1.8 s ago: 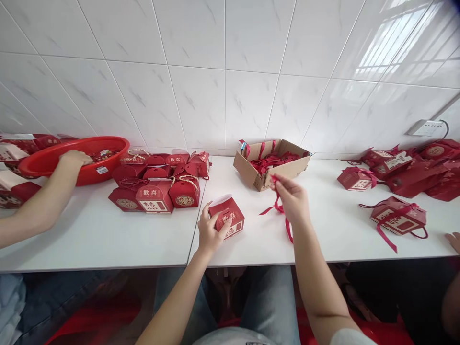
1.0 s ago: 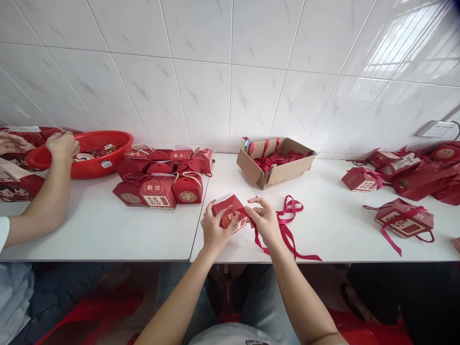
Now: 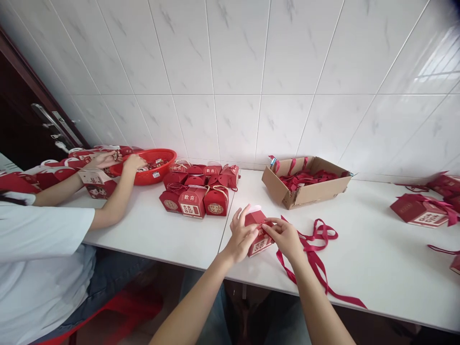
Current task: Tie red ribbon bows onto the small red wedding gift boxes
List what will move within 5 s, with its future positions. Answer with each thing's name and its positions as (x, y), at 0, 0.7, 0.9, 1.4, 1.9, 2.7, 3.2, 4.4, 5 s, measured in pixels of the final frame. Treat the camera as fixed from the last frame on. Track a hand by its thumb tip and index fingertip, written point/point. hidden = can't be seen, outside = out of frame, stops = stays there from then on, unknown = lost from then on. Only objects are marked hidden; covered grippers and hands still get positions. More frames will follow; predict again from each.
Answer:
red satin ribbon: (290, 257) (292, 244) (272, 248) (271, 241) (272, 242) (278, 247) (280, 244) (264, 220) (252, 239)
left hand: (255, 231)/(262, 234) (259, 212)/(261, 216) (263, 193)/(264, 198) (254, 210)/(255, 193) (257, 218)/(251, 212) (255, 220)/(255, 221) (255, 207)/(252, 213) (277, 160)/(275, 168) (255, 222)/(254, 212)
right hand: (262, 225)/(263, 224) (263, 227)/(264, 220) (268, 216)/(263, 210) (268, 199)/(267, 206) (258, 211)/(261, 221) (259, 212)/(259, 219) (262, 210)/(260, 217) (255, 237)/(263, 218) (252, 234)/(265, 216)

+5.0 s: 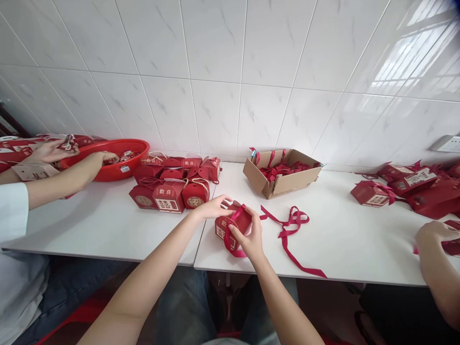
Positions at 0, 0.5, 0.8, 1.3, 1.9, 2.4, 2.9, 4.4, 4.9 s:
red satin ribbon: (231, 230) (231, 232) (228, 232) (226, 222) (217, 212) (220, 198) (222, 211) (237, 210) (237, 210)
left hand: (234, 213)/(233, 204) (234, 213)/(234, 207) (217, 225)/(213, 226) (203, 227)/(205, 238) (183, 199)/(186, 199) (205, 190)/(209, 178) (198, 174)/(193, 160) (225, 160)/(219, 164) (226, 163)/(218, 168)
right hand: (231, 225)/(244, 207) (235, 225)/(239, 219) (236, 227)/(237, 223) (236, 226)/(239, 224) (233, 226)/(238, 224) (257, 213)/(257, 226) (269, 192)/(268, 193) (266, 162)/(261, 169) (266, 163)/(261, 171)

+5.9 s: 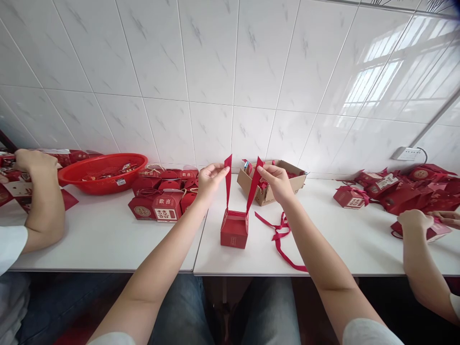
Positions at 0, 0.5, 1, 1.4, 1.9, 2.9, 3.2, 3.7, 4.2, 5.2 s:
red satin ribbon: (236, 212) (237, 211) (244, 190) (247, 189) (243, 187) (242, 188) (243, 188) (241, 189) (240, 204) (239, 219)
left hand: (230, 169)/(226, 167) (238, 170)/(235, 169) (243, 171)/(239, 160) (241, 179)/(242, 178) (225, 172)/(230, 177) (246, 174)/(248, 175) (249, 174)/(250, 175) (242, 170)/(244, 174) (234, 176)/(235, 178) (224, 186)/(224, 188)
right hand: (259, 168)/(256, 174) (252, 167)/(252, 173) (240, 173)/(245, 182) (243, 168)/(240, 173) (242, 174)/(243, 181) (247, 183)/(239, 182) (248, 182)/(241, 182) (250, 198)/(242, 198) (259, 237)/(248, 232) (275, 266)/(265, 261)

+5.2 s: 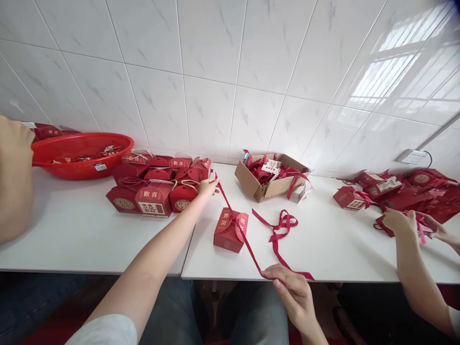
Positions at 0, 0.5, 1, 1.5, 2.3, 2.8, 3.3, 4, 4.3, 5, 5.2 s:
small red hexagonal gift box: (231, 230) (231, 230) (231, 230) (231, 230) (232, 233) (236, 237) (237, 238) (239, 241) stops
red satin ribbon: (236, 220) (235, 221) (234, 223) (234, 220) (242, 231) (243, 230) (239, 229) (238, 232) (242, 232) (253, 219) (251, 222)
left hand: (221, 180)/(220, 182) (217, 180)/(217, 183) (220, 185)/(219, 186) (222, 160)/(224, 164) (233, 228)/(218, 222) (232, 237)/(227, 239) (222, 235)/(220, 235) (237, 222)/(230, 233) (237, 227)/(229, 236) (247, 218)/(249, 222) (244, 217)/(245, 220)
right hand: (275, 282)/(266, 278) (273, 284)/(262, 277) (269, 289)/(259, 284) (279, 266)/(272, 273) (286, 246)/(281, 250) (298, 225)/(296, 226) (289, 223)/(286, 223) (250, 239)/(262, 247) (260, 234)/(258, 242) (264, 220)/(262, 225) (259, 230)/(258, 234)

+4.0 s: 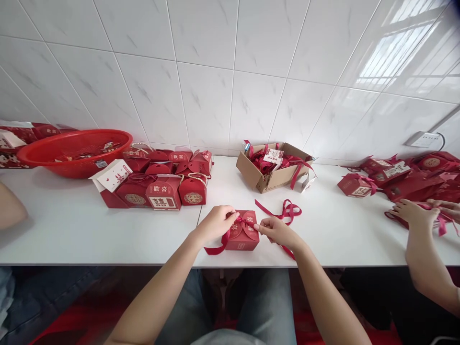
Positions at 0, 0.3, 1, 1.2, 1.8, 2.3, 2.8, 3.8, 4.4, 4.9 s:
red satin ribbon: (241, 222) (244, 223) (255, 209) (253, 212) (244, 216) (243, 213) (245, 213) (240, 216) stops
left hand: (239, 213)/(233, 224) (239, 218)/(231, 227) (249, 209)/(251, 212) (245, 208)/(247, 210) (235, 220)/(230, 214) (239, 219)/(239, 220) (242, 194)/(237, 198) (239, 217)/(239, 215) (234, 219)/(239, 222) (237, 215)/(241, 214)
right hand: (253, 228)/(265, 236) (262, 224)/(260, 232) (267, 209)/(264, 214) (261, 220)/(260, 224) (247, 218)/(245, 219) (246, 215)/(244, 218) (244, 214)/(242, 223) (244, 216)/(240, 215) (245, 220)/(241, 221) (243, 216)/(244, 228)

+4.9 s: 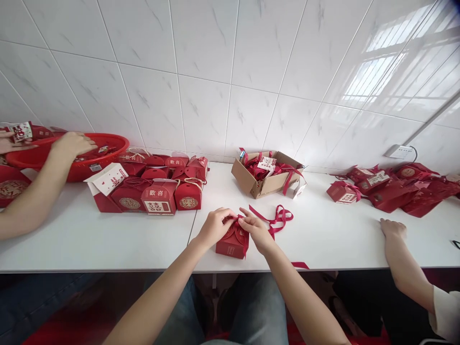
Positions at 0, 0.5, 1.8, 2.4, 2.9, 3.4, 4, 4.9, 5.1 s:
red satin ribbon: (237, 220) (234, 225) (234, 225) (232, 224) (233, 233) (234, 233) (237, 236) (238, 233) (240, 229)
left hand: (232, 219)/(236, 218) (231, 222)/(235, 225) (231, 216)/(233, 220) (227, 217)/(229, 221) (228, 215)/(230, 219) (227, 219)/(232, 213) (224, 219)/(230, 213) (221, 217)/(226, 213) (228, 219)/(233, 219)
right hand: (238, 219)/(239, 231) (239, 226)/(235, 226) (235, 219)/(238, 217) (236, 227)/(231, 224) (245, 231)/(224, 234) (243, 225)/(228, 224) (245, 232)/(232, 236) (248, 229)/(233, 226) (247, 222)/(235, 213)

